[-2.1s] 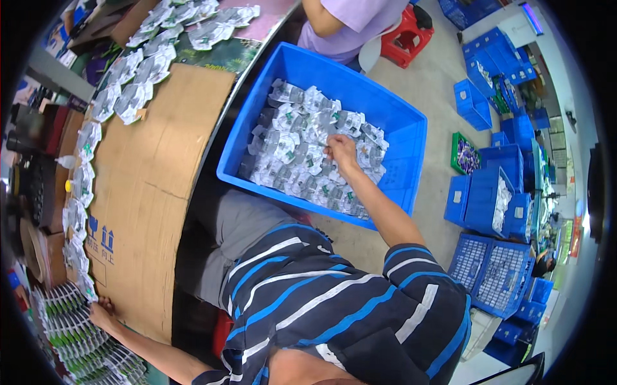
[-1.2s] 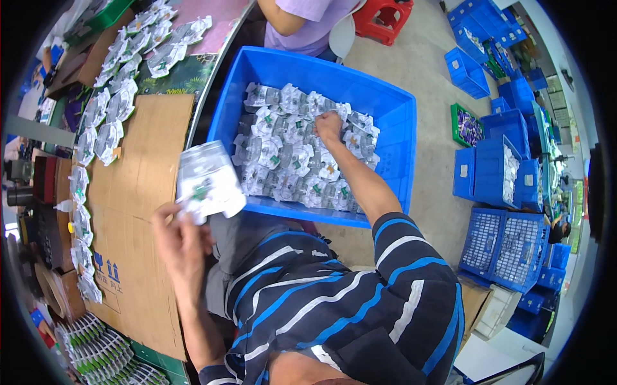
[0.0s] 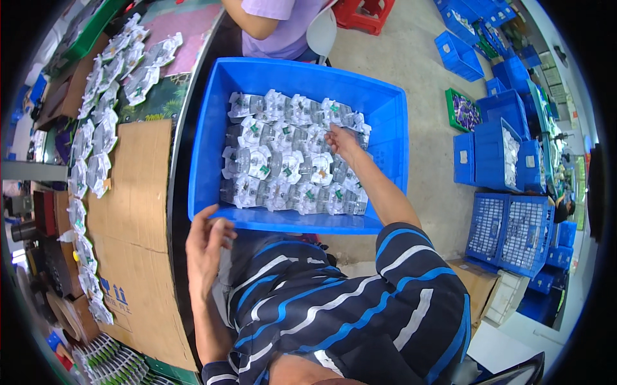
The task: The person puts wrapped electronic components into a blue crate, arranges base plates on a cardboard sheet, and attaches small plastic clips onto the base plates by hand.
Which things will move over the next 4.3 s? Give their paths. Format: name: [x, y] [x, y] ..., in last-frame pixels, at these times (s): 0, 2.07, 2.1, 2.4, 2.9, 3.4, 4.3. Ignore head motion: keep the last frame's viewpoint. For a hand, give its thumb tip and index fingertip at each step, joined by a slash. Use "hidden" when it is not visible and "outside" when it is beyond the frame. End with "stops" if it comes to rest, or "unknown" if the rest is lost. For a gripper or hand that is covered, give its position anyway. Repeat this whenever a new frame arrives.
white and grey plastic base plate: [100, 310] [100, 310] [100, 310] [100, 310] [100, 310] [97, 281] [155, 252]
white and grey plastic base plate: [99, 174] [99, 174] [99, 174] [99, 174] [99, 174] [99, 174] [254, 131]
left hand: [221, 222]/[218, 207] [276, 203]/[273, 188] [275, 204]/[272, 190] [274, 205]/[271, 190] [142, 258]/[140, 246] [104, 290]/[112, 289] [153, 278]/[161, 270]
right hand: [330, 123]/[327, 133] [354, 126]/[352, 127] [353, 126]/[352, 128] [356, 125]/[353, 129] [317, 136]/[313, 138] [118, 156]/[125, 143] [279, 112]/[275, 107]

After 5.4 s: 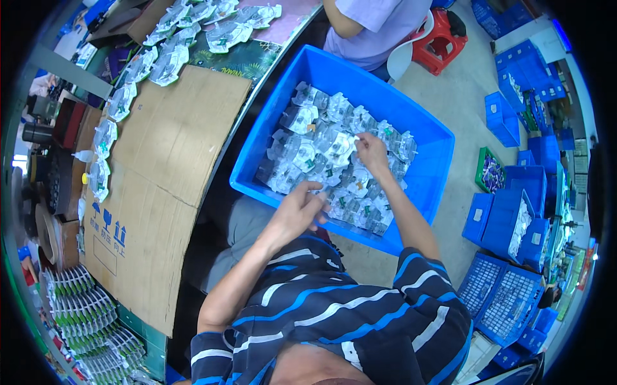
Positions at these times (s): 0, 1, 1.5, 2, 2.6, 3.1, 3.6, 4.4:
white and grey plastic base plate: [338, 147] [330, 136] stops
white and grey plastic base plate: [99, 179] [99, 179] [105, 181] [116, 206] [240, 181] [319, 179] [389, 166] hidden
white and grey plastic base plate: [170, 64] [170, 64] [177, 63] [359, 123] [356, 148] stops
left hand: [323, 196]/[322, 187] [102, 204]/[109, 203] [110, 194]/[116, 194] [118, 225]/[122, 220] [224, 200]/[224, 191] [311, 197]/[302, 189] [325, 233]/[325, 222] [211, 216]/[216, 203]
right hand: [357, 142]/[356, 137] [329, 107]/[332, 103] [187, 85]/[186, 81] [371, 149]/[375, 148] [363, 173]/[362, 167] [346, 187]/[345, 176] [408, 160]/[409, 160] [363, 136]/[365, 137]

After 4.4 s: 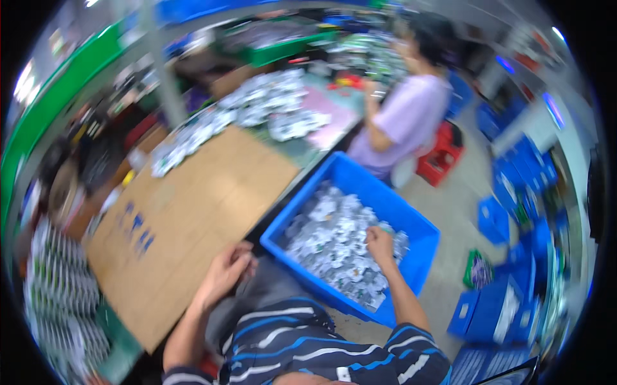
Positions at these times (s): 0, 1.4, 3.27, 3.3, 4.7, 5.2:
white and grey plastic base plate: [167, 159] [148, 197] [157, 213] [157, 213] [317, 225] [316, 219]
white and grey plastic base plate: [191, 138] [188, 141] [398, 269] [398, 270] [394, 263] [394, 263]
left hand: [248, 255]/[252, 248] [152, 213]/[153, 210] [142, 230]/[140, 227] [141, 230]/[140, 227] [293, 243]/[288, 237] [294, 240]/[292, 227]
right hand: [367, 231]/[369, 233] [200, 162]/[197, 158] [412, 257]/[411, 258] [412, 258]/[411, 260] [319, 246]/[314, 254] [294, 241]/[291, 243]

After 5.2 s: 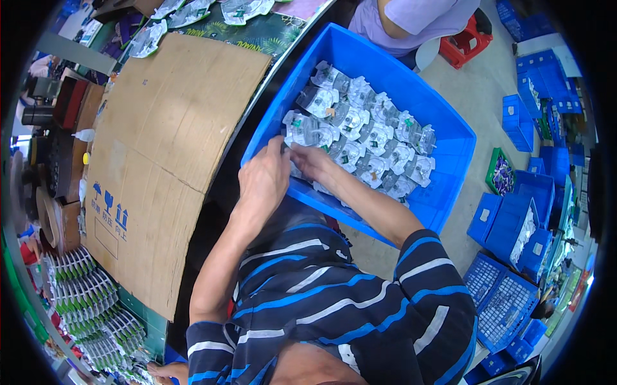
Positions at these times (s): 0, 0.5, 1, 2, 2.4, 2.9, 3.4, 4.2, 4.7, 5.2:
white and grey plastic base plate: [148, 39] [148, 39] [148, 39] [173, 63] [294, 158] [304, 159] [300, 160] hidden hidden hidden
left hand: [283, 155]/[278, 138] [246, 194]/[244, 178] [131, 118]/[140, 120] [156, 82]/[160, 74] [255, 162]/[267, 141] [287, 168]/[292, 147] [270, 202]/[273, 181] [250, 243]/[250, 228] [220, 261]/[217, 245] [152, 334]/[152, 334]
right hand: [292, 143]/[289, 146] [279, 134]/[274, 137] [310, 130]/[303, 137] [288, 184]/[284, 182] [298, 185]/[293, 192] [315, 158]/[312, 164] [318, 150]/[314, 155] [299, 137]/[303, 124] [304, 141]/[306, 145] [115, 347]/[102, 348]

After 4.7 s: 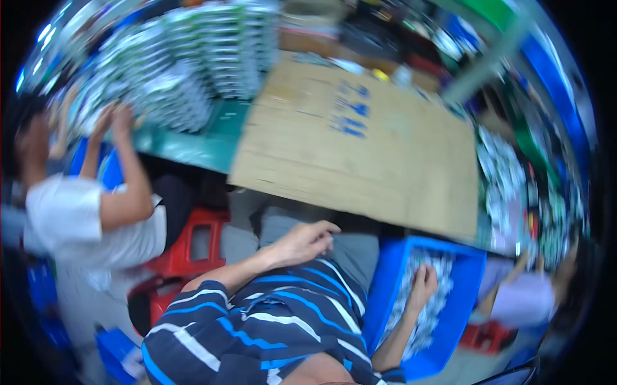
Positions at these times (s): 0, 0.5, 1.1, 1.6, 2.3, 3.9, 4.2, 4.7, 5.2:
stack of white base plates: [178, 96] [178, 96] [178, 111] [353, 91] [383, 93] stops
white and grey plastic base plate: hidden hidden hidden hidden [417, 95] [436, 115] [437, 110] stops
white and grey plastic base plate: hidden hidden hidden hidden hidden [385, 78] [298, 73] [297, 84] [304, 77]
white and grey plastic base plate: hidden hidden hidden hidden hidden hidden hidden [451, 107] [457, 123]
left hand: [330, 239]/[338, 230] [168, 148]/[162, 146] [180, 144]/[184, 143] [331, 125]/[331, 128] [365, 79]/[360, 79] [364, 78]/[359, 76] [277, 77]/[279, 73] [278, 85]/[279, 83] [369, 93]/[356, 89]
right hand: [423, 265]/[418, 266] [185, 105]/[179, 79] [176, 102]/[175, 97] [373, 80]/[367, 68] [425, 112]/[422, 102] [454, 125]/[454, 127] [407, 96]/[408, 98] [468, 119]/[466, 116] [472, 135]/[475, 134]

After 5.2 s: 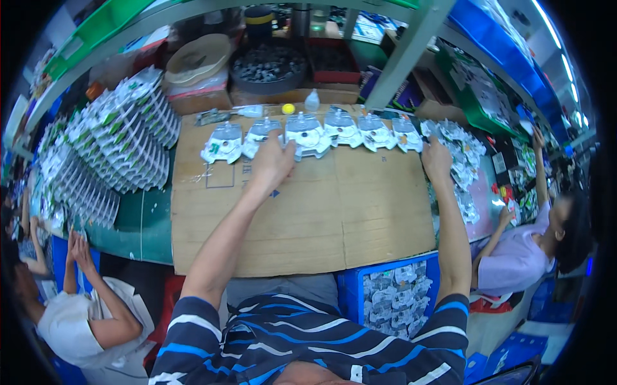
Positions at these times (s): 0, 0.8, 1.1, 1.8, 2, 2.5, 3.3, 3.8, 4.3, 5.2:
white and grey plastic base plate: [305, 131] [193, 144] [195, 144] [187, 149] stops
stack of white base plates: [82, 191] [82, 191] [82, 191] [82, 191] [82, 191] [82, 184] [79, 207] [302, 194] [319, 182] [319, 182]
white and grey plastic base plate: hidden hidden hidden hidden hidden hidden hidden hidden [313, 147] [265, 189]
left hand: [294, 140]/[282, 136] [180, 156]/[176, 148] [184, 155]/[178, 147] [162, 225]/[158, 214] [128, 220]/[123, 210] [78, 196]/[79, 194] [105, 218]/[105, 213] [296, 207]/[292, 197] [285, 200]/[275, 185] [242, 196]/[241, 184]
right hand: [426, 143]/[429, 141] [325, 192]/[324, 186] [327, 191]/[327, 187] [187, 180]/[189, 180] [111, 175]/[121, 168] [60, 178]/[65, 154] [75, 200]/[71, 189] [318, 179]/[311, 162] [377, 154]/[371, 139] [350, 161]/[349, 155]

